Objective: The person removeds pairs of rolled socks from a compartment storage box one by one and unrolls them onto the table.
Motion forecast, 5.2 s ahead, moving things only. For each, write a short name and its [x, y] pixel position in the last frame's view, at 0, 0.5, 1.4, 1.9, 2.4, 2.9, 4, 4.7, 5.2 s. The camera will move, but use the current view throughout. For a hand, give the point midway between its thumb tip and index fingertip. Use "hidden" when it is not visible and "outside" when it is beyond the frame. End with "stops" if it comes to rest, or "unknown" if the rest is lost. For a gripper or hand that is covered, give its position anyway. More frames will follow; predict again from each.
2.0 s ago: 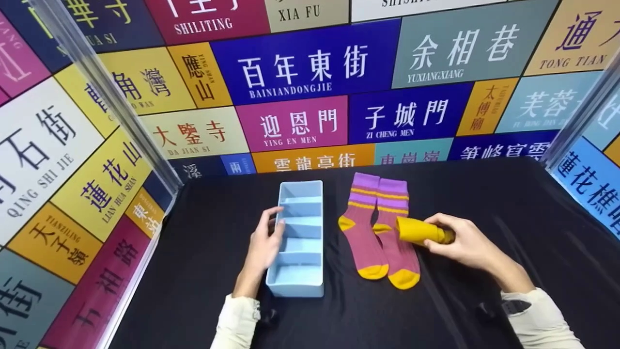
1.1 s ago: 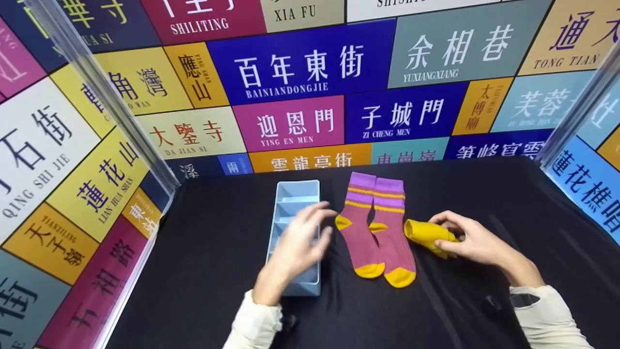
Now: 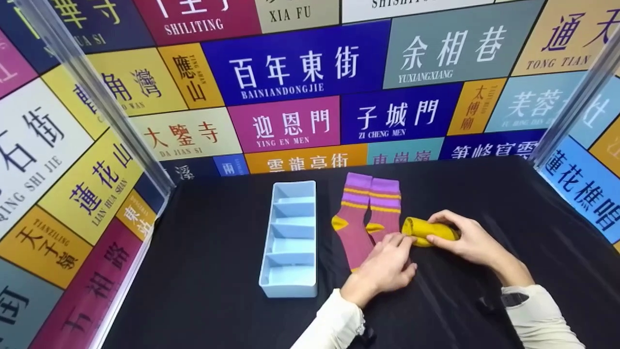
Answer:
left hand: [421, 247] [426, 251] [431, 265] [430, 266] [432, 269] [436, 274] stops
right hand: [434, 227] [438, 229] [438, 222] [438, 218] [438, 216] [439, 213] [432, 206] [433, 200] [432, 198]

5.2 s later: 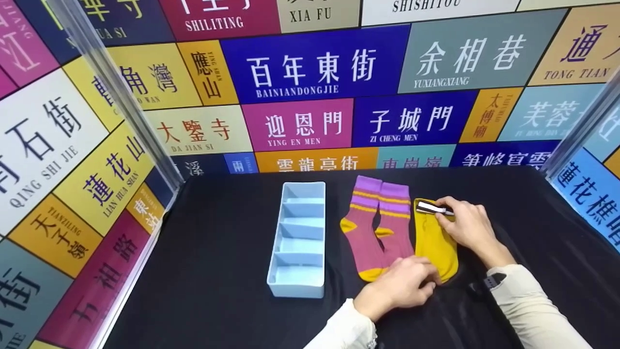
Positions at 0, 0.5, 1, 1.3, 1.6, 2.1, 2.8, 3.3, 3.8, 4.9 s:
yellow sock with black-and-white striped cuff: [436, 239] [436, 238] [436, 238] [436, 237] [436, 236] [436, 235] [437, 234] [438, 234] [439, 232] [460, 226]
right hand: [442, 205] [444, 201] [443, 203] [443, 199] [446, 195] [445, 198] [447, 195] [454, 199] [459, 201] [477, 204]

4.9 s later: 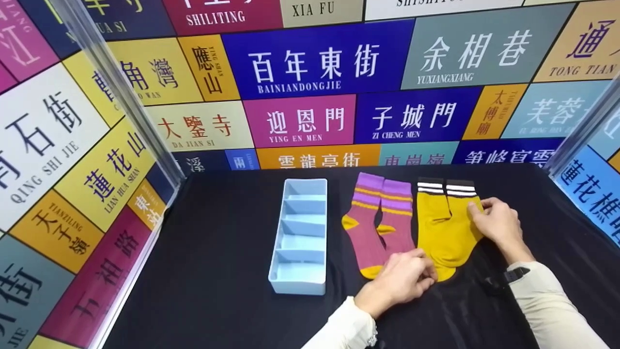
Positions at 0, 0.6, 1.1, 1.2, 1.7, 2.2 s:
yellow sock with black-and-white striped cuff: [462, 224] [464, 225] [469, 228] [471, 229] stops
right hand: [480, 201] [479, 235] [483, 243] [487, 245] [490, 252] [485, 231]

